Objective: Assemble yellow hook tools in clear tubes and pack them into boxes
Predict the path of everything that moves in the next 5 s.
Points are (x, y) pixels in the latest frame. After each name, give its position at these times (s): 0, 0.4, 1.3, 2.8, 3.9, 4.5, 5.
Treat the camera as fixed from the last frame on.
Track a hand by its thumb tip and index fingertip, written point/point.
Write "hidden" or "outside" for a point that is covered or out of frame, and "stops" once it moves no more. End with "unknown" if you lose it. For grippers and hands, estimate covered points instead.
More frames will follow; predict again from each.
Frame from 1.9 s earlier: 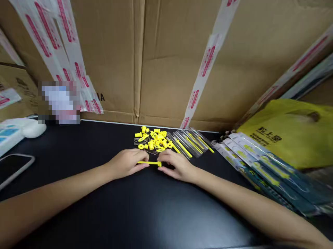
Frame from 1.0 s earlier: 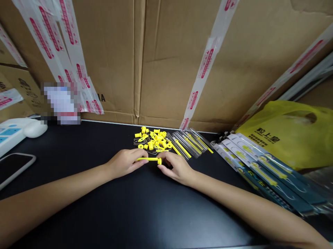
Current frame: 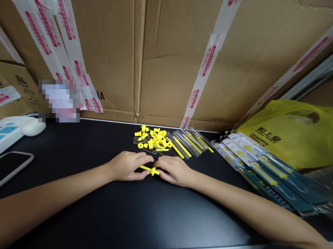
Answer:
yellow plastic rod: (147, 169) (149, 166) (153, 161) (150, 163) stops
yellow plastic ring: (153, 171) (154, 167) (142, 160) hidden hidden hidden hidden
metal wire hook: hidden hidden hidden hidden (163, 170) (164, 164) (167, 165)
left hand: (148, 170)/(151, 163) (148, 173)/(153, 163) (140, 162)/(148, 158) (148, 165)/(148, 164) stops
right hand: (157, 171)/(156, 170) (157, 170)/(159, 172) (162, 163)/(165, 167) (168, 156)/(163, 154) (167, 172)/(167, 174) (165, 161)/(169, 158) (176, 166)/(175, 168)

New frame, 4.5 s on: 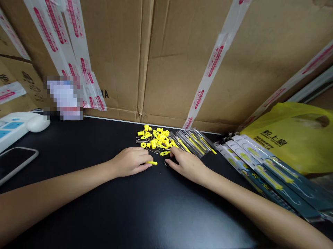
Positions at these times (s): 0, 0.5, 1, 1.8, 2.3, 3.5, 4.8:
yellow plastic rod: (151, 163) (151, 162) (152, 162) (151, 161) (149, 163) (155, 163) (154, 169)
metal wire hook: (166, 164) (170, 165) (168, 161) (164, 163) (158, 167) hidden hidden
left hand: (150, 164)/(151, 164) (150, 164)/(151, 164) (151, 164)/(150, 164) (150, 163)/(148, 164) (153, 169)/(150, 168) (152, 165)/(151, 166) (152, 169)/(145, 171)
right hand: (168, 160)/(171, 158) (178, 166)/(177, 168) (173, 164)/(168, 162) (160, 166)/(159, 159) (157, 168)/(159, 168) (158, 170)/(162, 173) (158, 170)/(163, 174)

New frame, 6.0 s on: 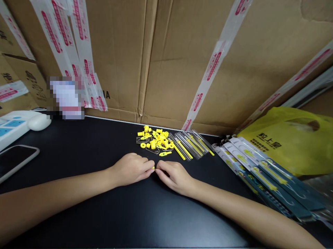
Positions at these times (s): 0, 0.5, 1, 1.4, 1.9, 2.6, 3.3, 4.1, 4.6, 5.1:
yellow plastic rod: (154, 168) (153, 167) (152, 166) (153, 170) (152, 166) (153, 166) (153, 169) (152, 166) (154, 160) (154, 164)
metal wire hook: hidden hidden hidden hidden hidden hidden (152, 172) (154, 168) stops
left hand: (152, 169)/(145, 170) (151, 169)/(145, 170) (153, 168)/(145, 168) (153, 171)/(145, 171) (151, 169)/(145, 169) (149, 167)/(145, 169) (150, 168)/(145, 169) (149, 166)/(145, 169) (151, 161)/(150, 164) (154, 164)/(152, 171)

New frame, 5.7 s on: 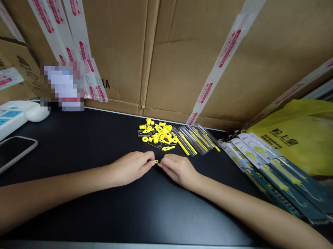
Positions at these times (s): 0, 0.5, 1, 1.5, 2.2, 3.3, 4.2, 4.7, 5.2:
left hand: (155, 161)/(151, 168) (153, 164)/(150, 171) (152, 165)/(147, 169) (152, 163)/(146, 169) (150, 163)/(149, 165) (154, 164)/(149, 171) (152, 167)/(150, 169) (150, 168)/(151, 169) (156, 164)/(153, 171)

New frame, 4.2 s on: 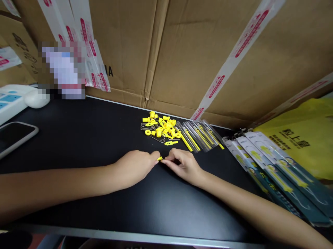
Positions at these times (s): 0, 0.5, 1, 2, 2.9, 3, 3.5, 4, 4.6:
left hand: (154, 160)/(152, 162) (152, 162)/(152, 163) (158, 158)/(155, 164) (159, 161)/(154, 164) (152, 163)/(153, 164) (149, 164)/(153, 164) (147, 164)/(153, 165) (151, 162)/(155, 163) (152, 162)/(156, 164)
right hand: (163, 161)/(171, 165) (163, 160)/(172, 164) (162, 160)/(169, 161) (167, 163)/(174, 167) (167, 163)/(175, 169) (167, 162)/(175, 168) (167, 161)/(176, 168) (169, 160)/(176, 168) (170, 160)/(178, 168)

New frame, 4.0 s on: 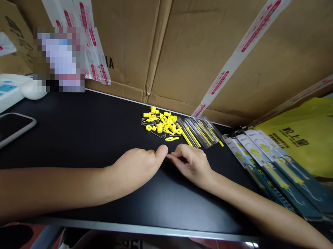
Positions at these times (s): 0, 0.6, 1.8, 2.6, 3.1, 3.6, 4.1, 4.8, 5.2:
metal wire hook: hidden hidden (164, 156) hidden hidden hidden hidden hidden (170, 163)
left hand: (151, 157)/(155, 158) (153, 157)/(156, 159) (158, 155)/(153, 158) (158, 155)/(154, 157) (156, 159)/(152, 161) (159, 157)/(156, 158) (150, 161)/(155, 161) (159, 158)/(155, 164) (167, 165)/(158, 161)
right hand: (170, 155)/(177, 163) (171, 155)/(179, 164) (166, 159)/(171, 162) (168, 154)/(172, 160) (164, 161)/(172, 165) (168, 157)/(174, 164) (166, 158)/(176, 167) (166, 158)/(176, 167) (162, 162)/(163, 155)

